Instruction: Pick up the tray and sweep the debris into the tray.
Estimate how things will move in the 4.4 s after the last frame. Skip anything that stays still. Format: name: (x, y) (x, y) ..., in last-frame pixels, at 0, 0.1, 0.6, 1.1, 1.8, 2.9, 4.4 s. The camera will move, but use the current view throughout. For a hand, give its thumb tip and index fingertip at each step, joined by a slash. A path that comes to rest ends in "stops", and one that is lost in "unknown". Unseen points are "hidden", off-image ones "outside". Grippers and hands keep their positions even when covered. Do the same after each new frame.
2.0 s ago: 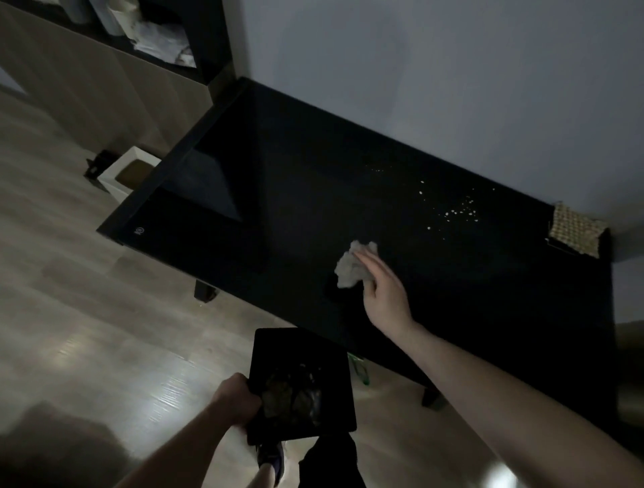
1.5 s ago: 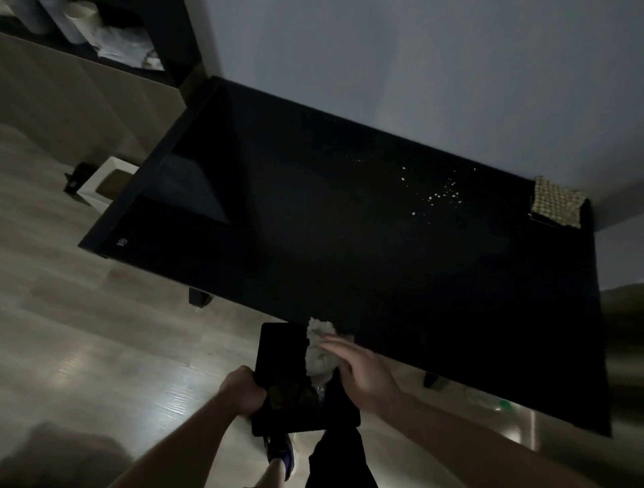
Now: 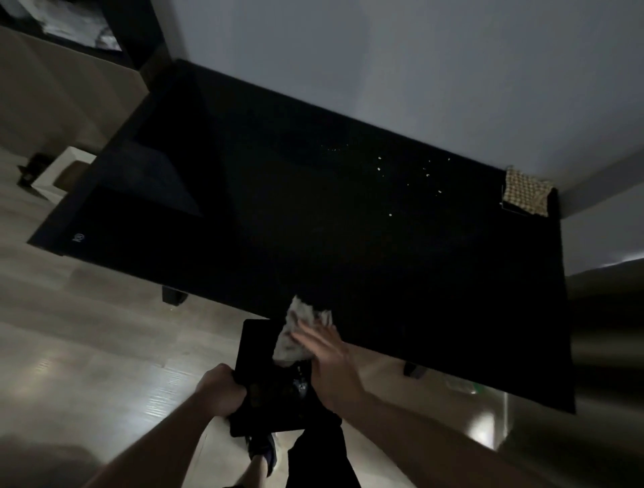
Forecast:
black rectangular tray: (285, 376) (285, 380) (281, 376) (270, 364) (265, 359) (268, 376) (282, 389)
grey cloth: (301, 330) (285, 361) (403, 224) (385, 176) (298, 181) (273, 186) (350, 265)
left hand: (237, 393)/(238, 399) (238, 393)/(238, 401) (233, 391)/(229, 397) (223, 385)/(224, 393) (221, 380)/(219, 386) (217, 394)/(216, 401) (227, 397)/(228, 405)
right hand: (313, 351)/(295, 329) (306, 372)/(285, 350) (408, 240)/(411, 214) (374, 195)/(388, 164) (315, 201)/(288, 183) (288, 196)/(273, 170) (349, 294)/(352, 262)

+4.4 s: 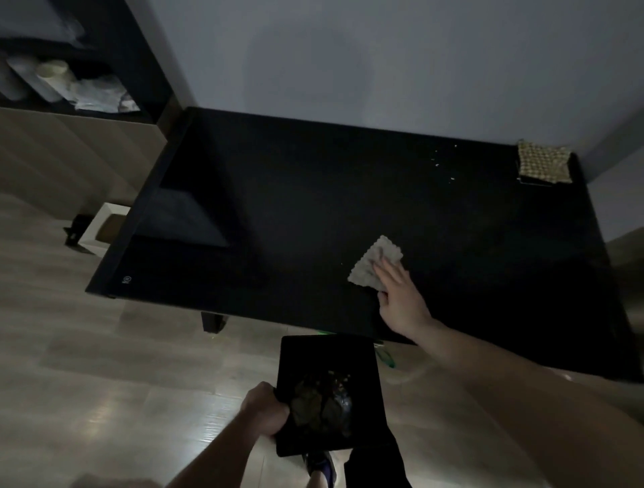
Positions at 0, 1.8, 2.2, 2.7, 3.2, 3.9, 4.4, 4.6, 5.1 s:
black rectangular tray: (330, 394) hidden (370, 382) (386, 396) (406, 391) (419, 407) (436, 407) (443, 406) (446, 403)
grey cloth: (375, 265) (430, 168) (346, 275) (425, 303) (409, 217) (442, 363) (530, 270) (488, 305) (504, 294)
right hand: (380, 292)/(376, 261) (425, 180)/(425, 174) (359, 297)/(344, 278) (445, 314)/(428, 295) (413, 234)/(405, 217) (467, 376)/(446, 360) (525, 291)/(524, 272) (494, 330)/(485, 314) (521, 308)/(513, 291)

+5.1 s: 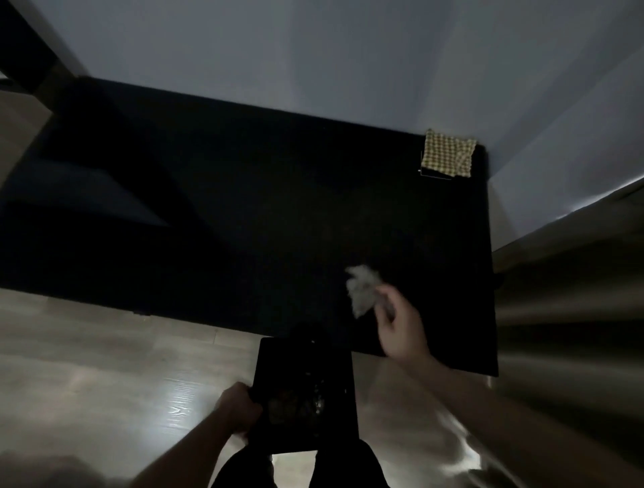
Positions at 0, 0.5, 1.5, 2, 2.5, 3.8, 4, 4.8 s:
black rectangular tray: (304, 394) (301, 392) (294, 388) (293, 382) (298, 382) (314, 396) (311, 398) (198, 430)
grey cloth: (364, 290) (413, 176) (323, 323) (401, 165) (400, 197) (426, 297) (366, 338) (305, 327)
right hand: (377, 305)/(372, 287) (413, 188)/(416, 173) (342, 330)/(327, 317) (412, 178)/(405, 161) (405, 210)/(401, 198) (430, 322)/(424, 295) (369, 362)/(360, 344) (310, 345)/(308, 323)

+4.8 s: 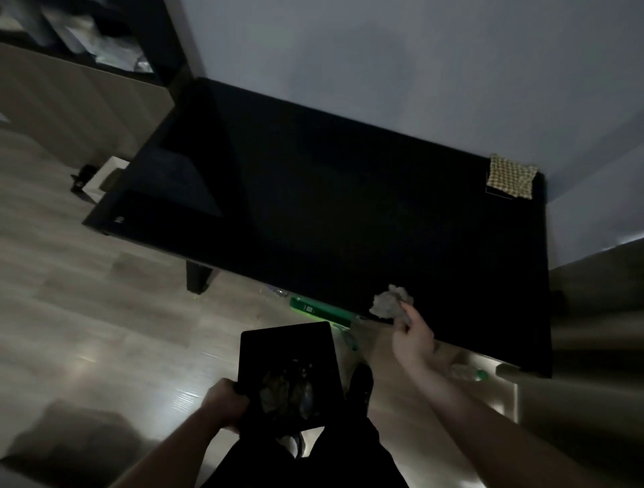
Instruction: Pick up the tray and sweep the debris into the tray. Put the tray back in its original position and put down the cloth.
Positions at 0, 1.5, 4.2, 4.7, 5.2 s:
black rectangular tray: (291, 379) (70, 296) hidden (147, 185) (147, 185)
grey cloth: (391, 304) (139, 218) (174, 130) (147, 133) (129, 125)
left hand: (244, 403)/(246, 408) (2, 310)/(3, 316) unknown
right hand: (397, 319)/(394, 301) (144, 223)/(149, 213) (160, 142)/(174, 128) (136, 140)/(150, 136) (123, 136)/(130, 133)

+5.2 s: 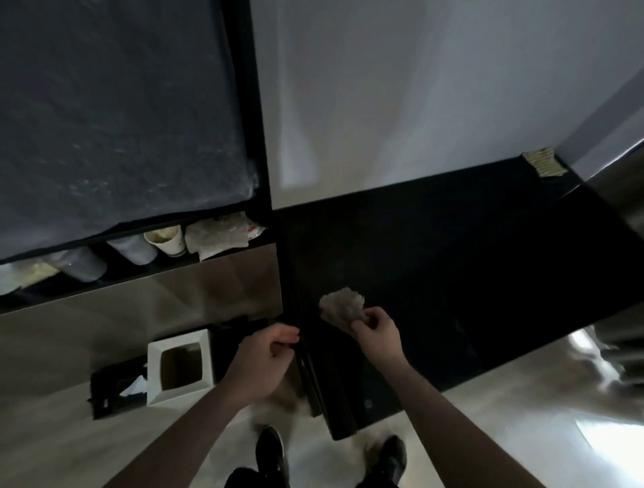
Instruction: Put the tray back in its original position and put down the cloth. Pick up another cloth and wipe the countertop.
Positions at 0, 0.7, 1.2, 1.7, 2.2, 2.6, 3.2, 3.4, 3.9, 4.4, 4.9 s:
grey cloth: (342, 308) (571, 367) (590, 296) (602, 250) (601, 228) (596, 189) (579, 195) stops
yellow checkered cloth: (544, 162) (544, 162) (544, 162) (544, 162) (544, 162) (544, 162) (544, 161) (538, 164) (627, 206) (594, 267) (565, 300)
left hand: (288, 350)/(301, 333) (583, 374)/(573, 355) (600, 285)/(597, 287) (609, 244)/(608, 237) (599, 230)/(598, 224) (615, 180)/(600, 181) (562, 217)/(557, 211) (565, 237)/(545, 230) (586, 269)/(561, 259) (535, 338)/(492, 312) (520, 364)/(482, 326)
right hand: (355, 324)/(356, 315) (615, 361)/(603, 348) (621, 288)/(616, 271) (628, 238)/(621, 222) (624, 216)/(614, 208) (612, 178)/(598, 173) (548, 173)/(543, 159) (548, 173)/(541, 175) (640, 214)/(637, 209) (592, 281)/(576, 268) (577, 320)/(542, 297)

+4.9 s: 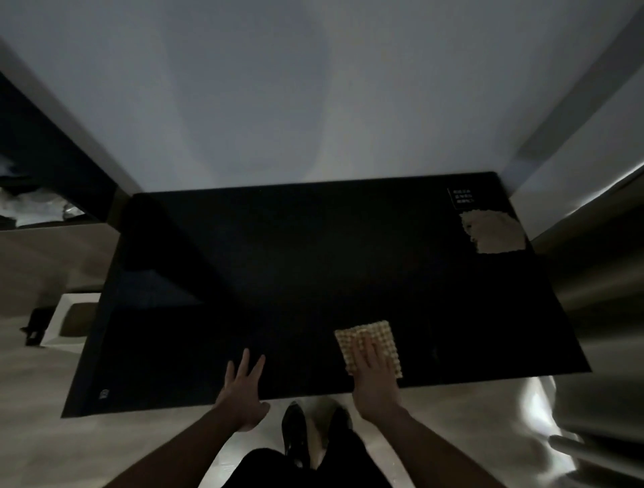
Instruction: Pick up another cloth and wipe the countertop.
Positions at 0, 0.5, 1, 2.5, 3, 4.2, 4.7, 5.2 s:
yellow checkered cloth: (368, 349) (408, 352) (295, 360) (145, 264) (160, 209) (208, 204) (137, 344) (216, 214)
left hand: (269, 404)/(260, 352) (261, 401)/(261, 356) (146, 369)/(150, 342) (95, 325)/(85, 312) stops
right hand: (351, 375)/(355, 339) (376, 354)/(396, 329) (264, 358)/(288, 336) (153, 279)/(149, 259) (148, 223)/(151, 206) (192, 216)/(198, 199) (135, 367)/(119, 343) (208, 225)/(215, 211)

